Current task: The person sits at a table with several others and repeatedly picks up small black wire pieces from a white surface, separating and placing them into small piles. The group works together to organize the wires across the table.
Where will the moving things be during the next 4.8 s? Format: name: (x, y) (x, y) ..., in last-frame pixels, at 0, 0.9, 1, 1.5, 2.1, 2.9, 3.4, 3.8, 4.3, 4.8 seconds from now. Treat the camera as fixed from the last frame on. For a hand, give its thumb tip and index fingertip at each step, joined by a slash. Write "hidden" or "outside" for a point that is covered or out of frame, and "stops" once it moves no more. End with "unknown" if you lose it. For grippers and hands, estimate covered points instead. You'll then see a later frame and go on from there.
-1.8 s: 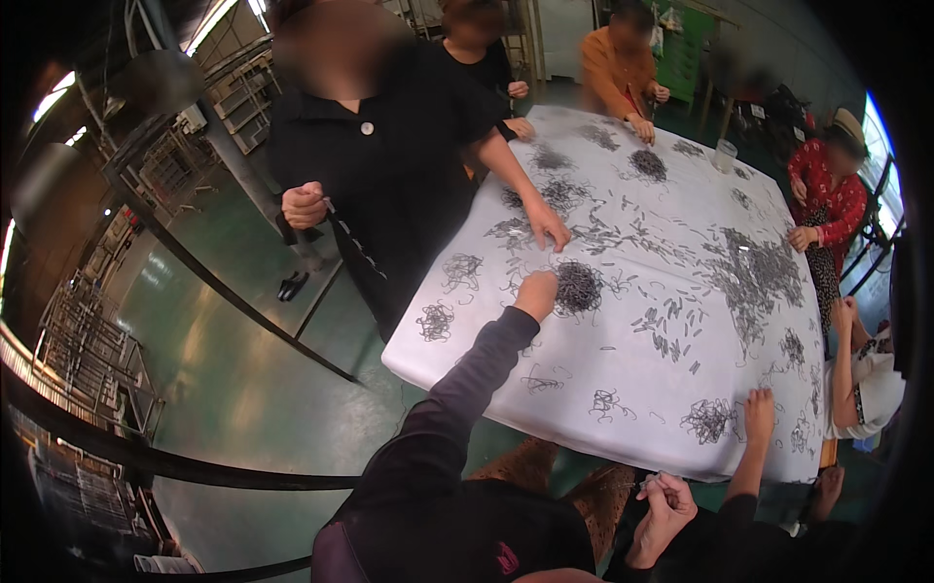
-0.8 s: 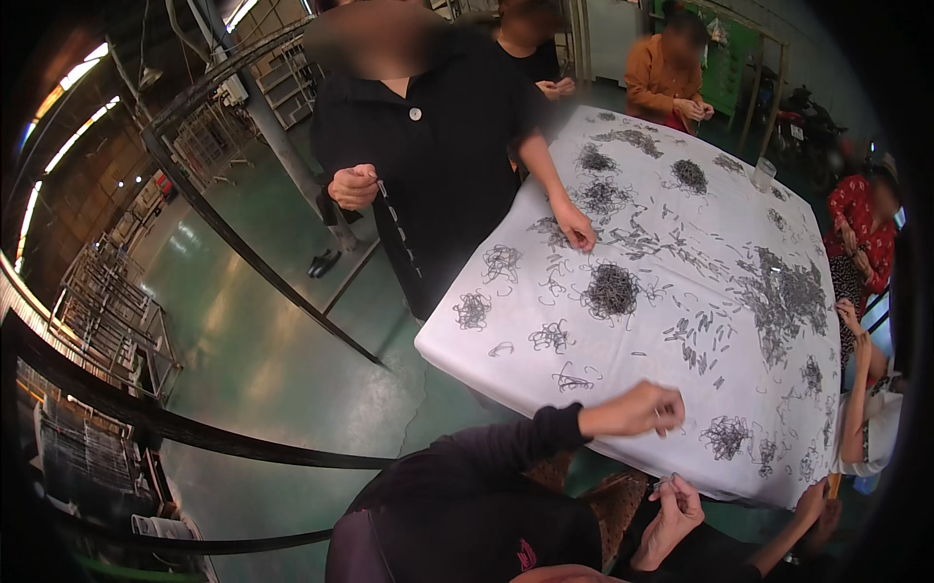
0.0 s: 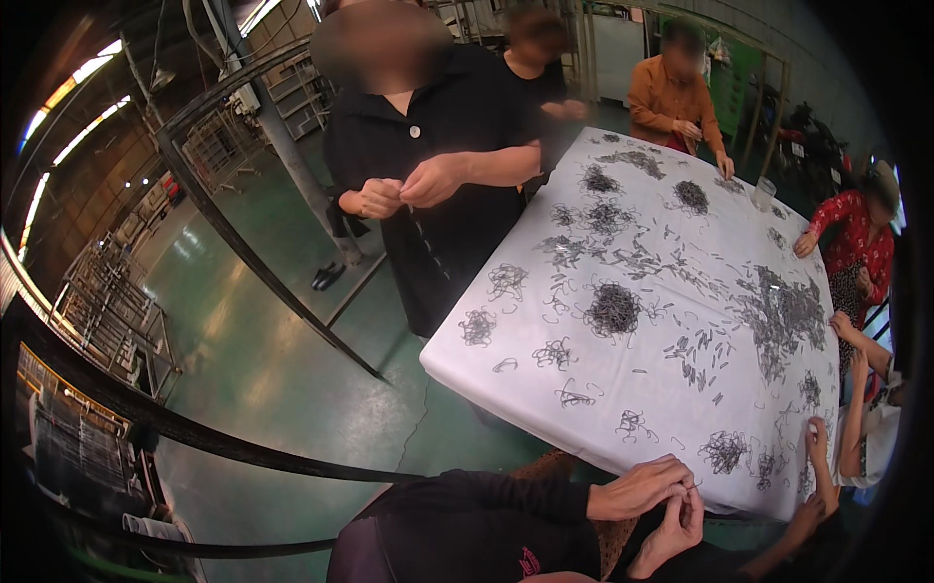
chain of wire hooks and oval links: (683, 488) hidden hidden hidden (681, 481) (688, 490) (685, 499) (688, 499) (688, 502) (684, 516)
left hand: (681, 493)/(681, 485) (652, 506)/(653, 500) (656, 504)/(655, 497) (653, 503)/(653, 496) (665, 489)/(665, 482) (672, 493)/(672, 486) (664, 498)/(680, 468) (626, 246)/(613, 223) (633, 241)/(623, 230) (623, 240)/(619, 235)
right hand: (679, 497)/(693, 485) (720, 400)/(724, 399) (724, 399)/(725, 398) (729, 417)/(734, 402) (696, 470)/(705, 455) (697, 491)/(711, 478) (699, 501)/(712, 487) (699, 502)/(712, 488) (699, 506)/(710, 494) (699, 510)/(711, 498)

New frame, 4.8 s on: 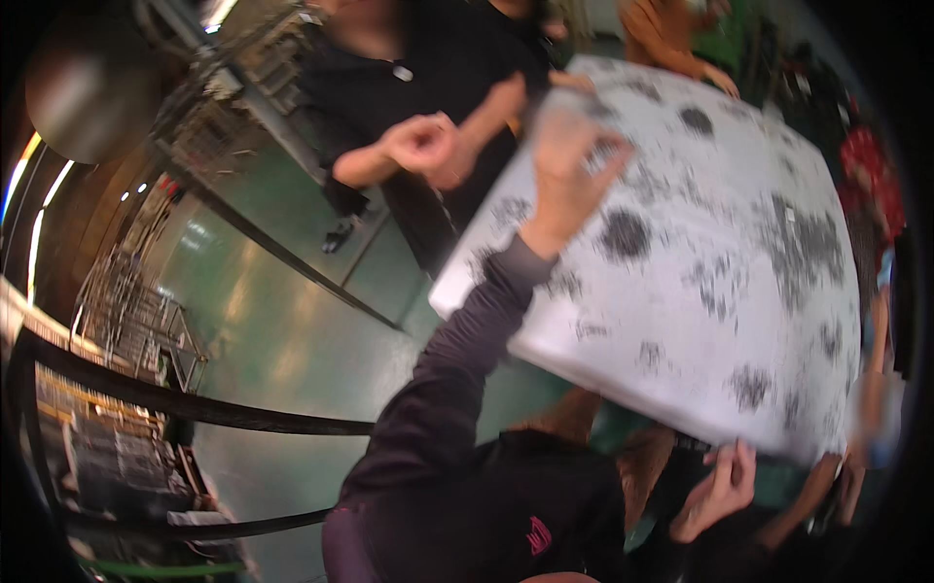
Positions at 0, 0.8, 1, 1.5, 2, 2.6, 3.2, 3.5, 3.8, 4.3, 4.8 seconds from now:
chain of wire hooks and oval links: (709, 456) (672, 445) (667, 445) (670, 446) (665, 443) (659, 439) (657, 437) (659, 435) (662, 436) (689, 425) (672, 435)
black wire hook: hidden hidden hidden hidden hidden hidden hidden (581, 234) (678, 362) (693, 420) hidden
left hand: (617, 151)/(610, 144) (616, 261)/(614, 258) (626, 261)/(624, 257) (639, 274)/(635, 273) (541, 256)/(536, 254) (559, 327)/(553, 327) (582, 258)/(581, 255) (592, 255)/(593, 249) (659, 361)/(660, 360) (680, 426)/(683, 418) (670, 433)/(671, 428)
right hand: (725, 451)/(737, 437) (673, 448)/(698, 430) (670, 448)/(695, 430) (670, 451)/(696, 432) (675, 451)/(689, 436) (673, 447)/(685, 435) (668, 447)/(678, 437) (671, 443)/(681, 432) (674, 438)/(687, 424) (684, 434)/(699, 421) (748, 362)/(745, 360)

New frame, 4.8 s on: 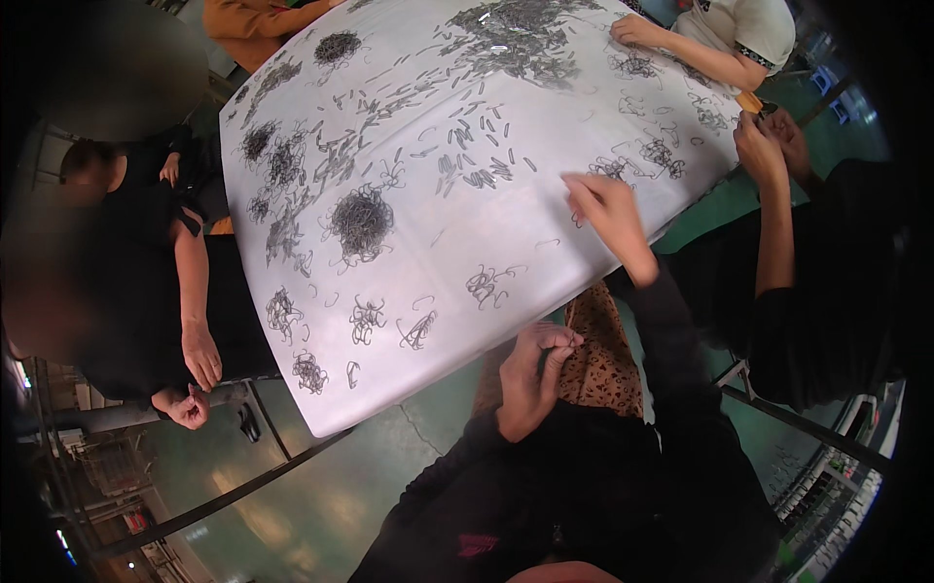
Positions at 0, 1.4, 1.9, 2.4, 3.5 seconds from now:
chain of wire hooks and oval links: (572, 344) (568, 328) (579, 339) (571, 360) (579, 323)
black wire hook: hidden hidden hidden (480, 276) (518, 286)
left hand: (569, 345)/(564, 341) (544, 324)/(530, 303) (342, 269)/(342, 269) (476, 277)/(475, 269) (503, 305)/(502, 294)
right hand: (574, 187)/(570, 186) (592, 317)/(591, 297) (596, 332)/(592, 312) (593, 349)/(589, 334) (586, 323)/(584, 302)

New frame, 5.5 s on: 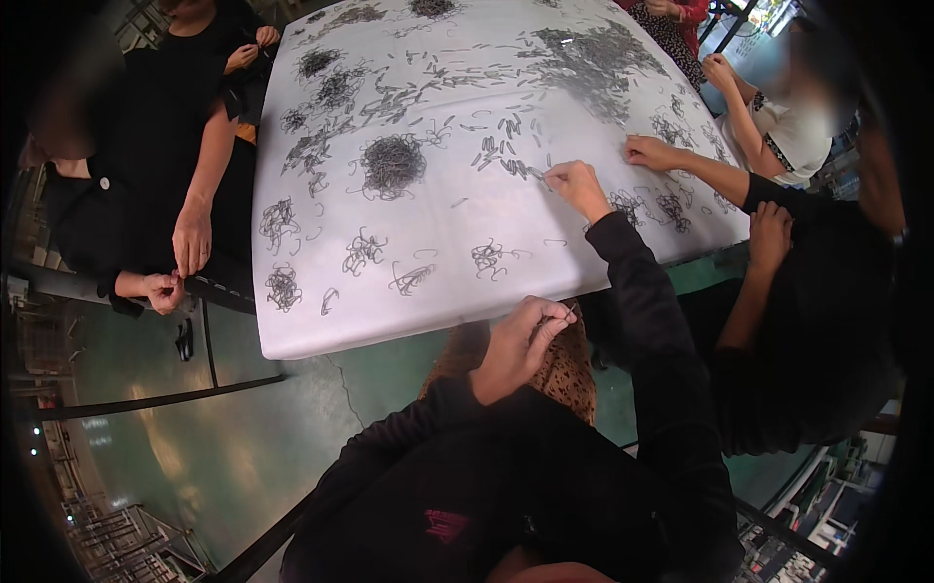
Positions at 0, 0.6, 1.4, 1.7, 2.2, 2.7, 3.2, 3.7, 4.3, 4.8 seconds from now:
chain of wire hooks and oval links: (569, 316) (596, 284) (565, 306) (566, 312) (573, 300) (572, 306) (566, 308) (574, 292) (576, 309) (562, 318)
black wire hook: hidden hidden (308, 225) (375, 237) (582, 282) hidden hidden hidden hidden hidden
oval metal link: (543, 181) (598, 276) hidden hidden hidden hidden hidden hidden hidden hidden
oval metal link: hidden hidden hidden hidden hidden hidden (544, 191) (578, 273) hidden hidden
left hand: (562, 321)/(561, 316) (580, 297)/(581, 291) (316, 236)/(315, 232) (444, 254)/(444, 250) (568, 294)/(568, 285) (560, 306)/(561, 305) (559, 311)/(558, 305) (562, 296)/(565, 290) (409, 236)/(407, 226) (391, 200)/(381, 200)
right hand: (552, 181)/(549, 174) (605, 283)/(611, 257) (592, 299)/(594, 282) (580, 308)/(580, 292) (582, 302)/(585, 282) (588, 222)/(584, 205) (555, 203)/(548, 194) (592, 276)/(585, 262) (593, 302)/(596, 287) (591, 313)/(594, 301)

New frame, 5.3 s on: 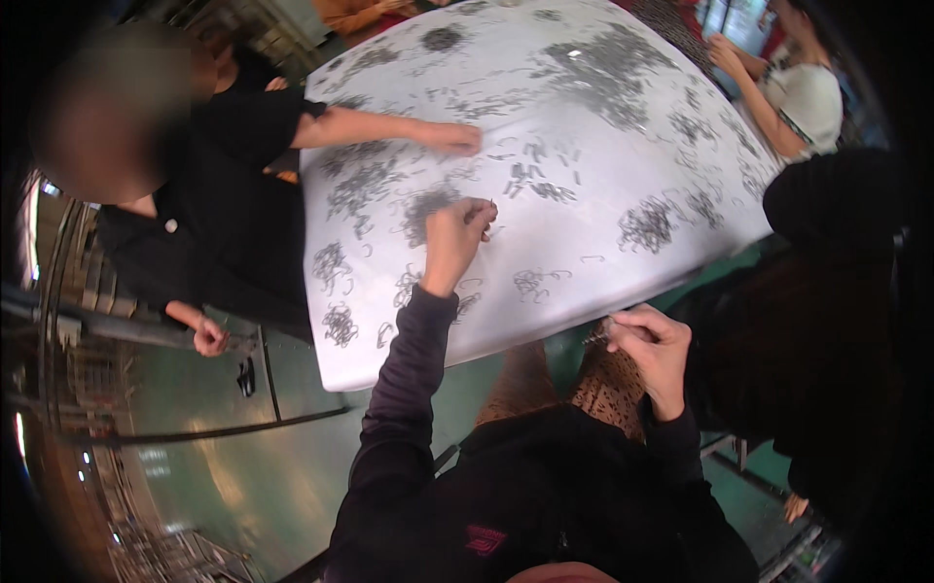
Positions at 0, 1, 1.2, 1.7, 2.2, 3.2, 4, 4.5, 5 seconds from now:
chain of wire hooks and oval links: (601, 335) (599, 346) (602, 341) (605, 346) (602, 352) (615, 335) (617, 325) (586, 300) (619, 320)
left hand: (490, 213)/(488, 209) (456, 253)/(442, 261) (447, 240)/(436, 246) (407, 182)/(408, 185) (406, 189)/(407, 187) (622, 315)/(621, 308) (610, 328)/(608, 321) (576, 316)/(579, 314) (597, 330)/(599, 315)
right hand: (615, 329)/(615, 318) (621, 339)/(621, 328) (621, 339)/(620, 327) (622, 339)/(621, 329) (617, 347)/(617, 337) (628, 329)/(628, 312) (573, 194)/(566, 188) (610, 307)/(604, 285) (629, 321)/(632, 304)

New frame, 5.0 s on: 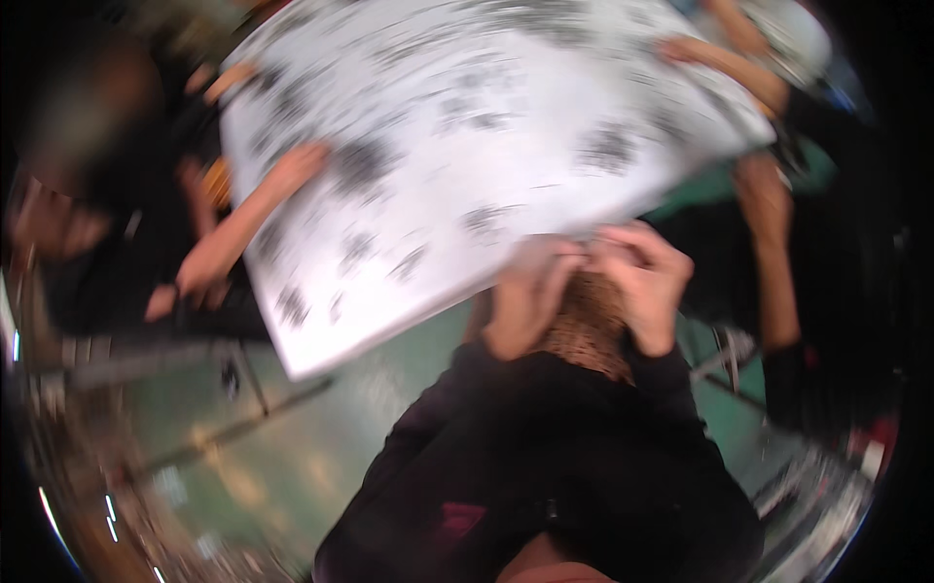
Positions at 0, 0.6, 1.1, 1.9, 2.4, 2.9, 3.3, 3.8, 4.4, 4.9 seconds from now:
chain of wire hooks and oval links: (587, 252) (581, 272) (577, 269) (573, 254) (585, 275) (563, 251) (574, 231) (569, 255) (581, 250) (582, 242)
black wire hook: hidden (365, 196) (574, 253) hidden hidden hidden hidden hidden hidden hidden
oval metal link: (438, 170) (438, 170) (438, 170) (434, 171) (432, 171) (532, 196) (576, 224) hidden hidden hidden
left hand: (563, 266)/(564, 248) (382, 197)/(377, 201) (559, 258)/(560, 247) (556, 256)/(557, 251) (577, 283)/(574, 277) (557, 259)/(553, 248) (565, 242)/(560, 228) (369, 191)/(366, 189) (461, 183)/(461, 174) (572, 233)/(569, 224)
right hand: (599, 253)/(600, 232) (606, 262)/(608, 246) (587, 266)/(585, 251) (604, 221)/(600, 195) (444, 172)/(442, 173) (542, 190)/(530, 174) (589, 221)/(585, 198) (602, 237)/(599, 215) (599, 235)/(594, 212) (590, 243)/(587, 214)

